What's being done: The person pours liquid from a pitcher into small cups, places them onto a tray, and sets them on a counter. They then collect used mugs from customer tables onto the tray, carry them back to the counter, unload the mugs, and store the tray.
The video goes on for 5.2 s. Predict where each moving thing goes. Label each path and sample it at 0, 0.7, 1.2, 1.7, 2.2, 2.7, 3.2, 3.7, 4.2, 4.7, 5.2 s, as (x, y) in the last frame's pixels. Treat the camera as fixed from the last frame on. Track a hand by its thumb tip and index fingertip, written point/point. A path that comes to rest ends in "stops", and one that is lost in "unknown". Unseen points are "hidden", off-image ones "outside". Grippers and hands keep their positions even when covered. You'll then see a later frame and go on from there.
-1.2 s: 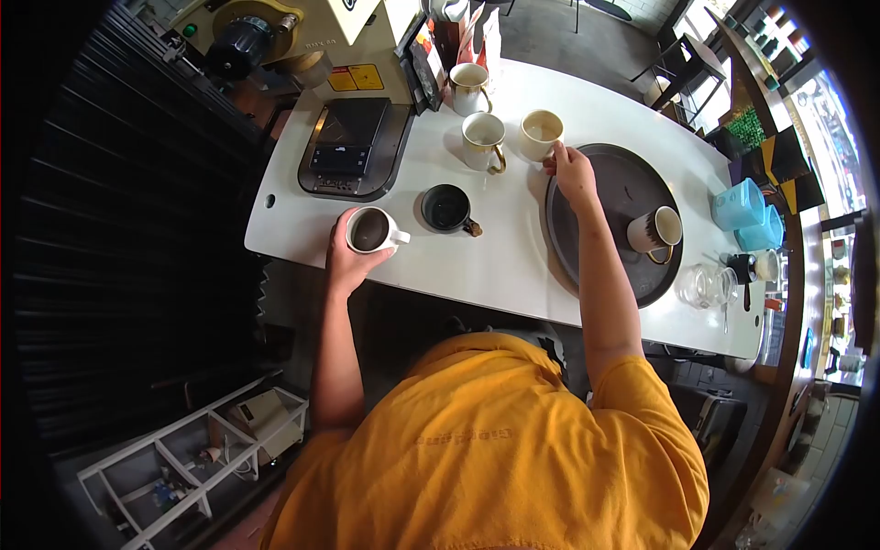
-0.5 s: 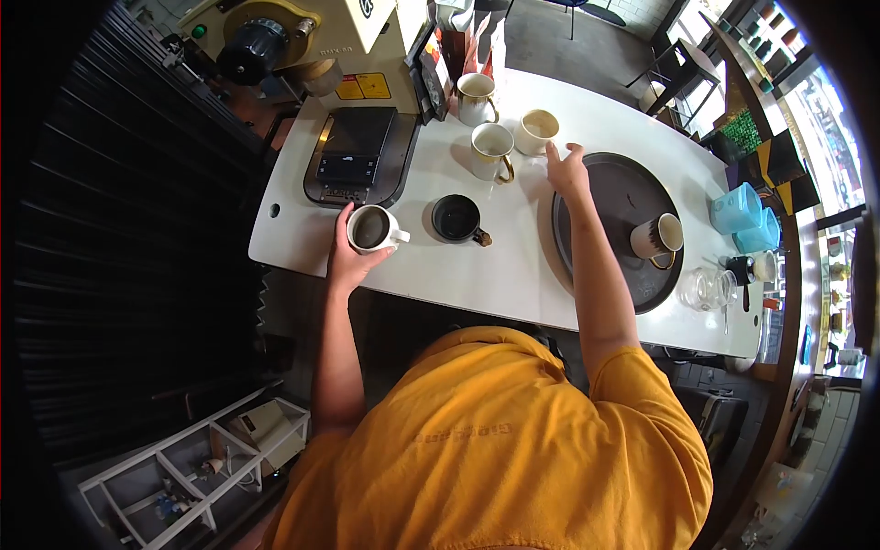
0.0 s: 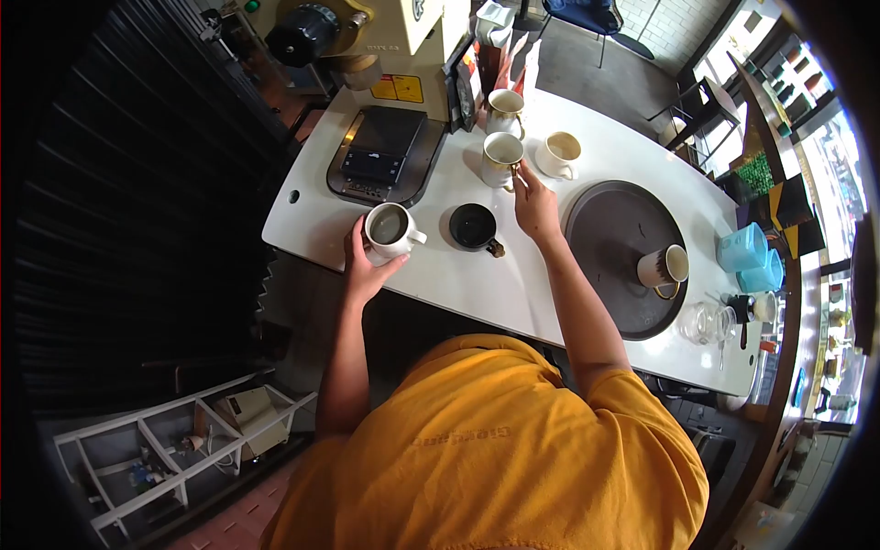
white mug with gold handle: (500, 159) (479, 138) stops
white mug with gold handle: (663, 267) (663, 267) (667, 264) (669, 262) (582, 202) (503, 182) (483, 177) (457, 170) stops
left hand: (402, 257)/(363, 215) (400, 239)/(373, 206) (512, 235)/(484, 192) (493, 245)/(477, 194) (475, 249)/(458, 228) (391, 270)/(377, 250) (379, 265)/(367, 246) (363, 270)/(352, 256) (387, 262)/(381, 247) (563, 259)/(557, 237) (564, 255)/(549, 243)
right hand: (515, 180)/(522, 160) (523, 165)/(531, 153) (662, 264)/(698, 250) (662, 265)/(690, 253) (575, 221)/(599, 186) (495, 203)/(508, 158) (471, 198)/(491, 153) (446, 189)/(466, 143) (471, 203)/(501, 159) (670, 257)/(693, 250) (670, 275)/(696, 264)

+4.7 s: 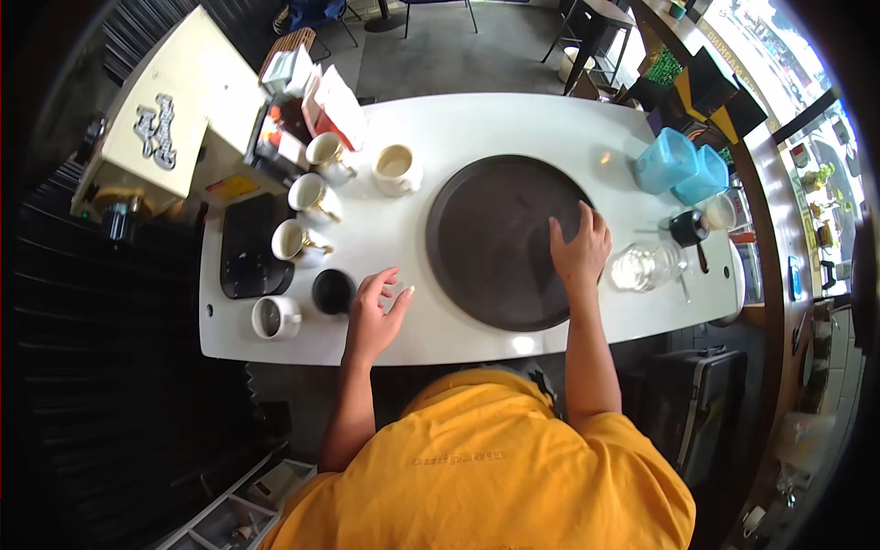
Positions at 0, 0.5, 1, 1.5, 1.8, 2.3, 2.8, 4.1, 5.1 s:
round dark brown tray: (512, 242) (519, 240) (462, 306) (302, 528) outside outside outside outside outside
left hand: (411, 293)/(399, 271) (438, 271)/(421, 263) (384, 404)/(355, 377) outside outside outside outside outside (392, 468)/(387, 457)
right hand: (556, 223)/(584, 202) (573, 237)/(602, 210) (563, 314)/(604, 272) (352, 499)/(339, 467) (298, 511)/(291, 500) (303, 539)/(298, 532) outside outside (471, 379)/(465, 364)

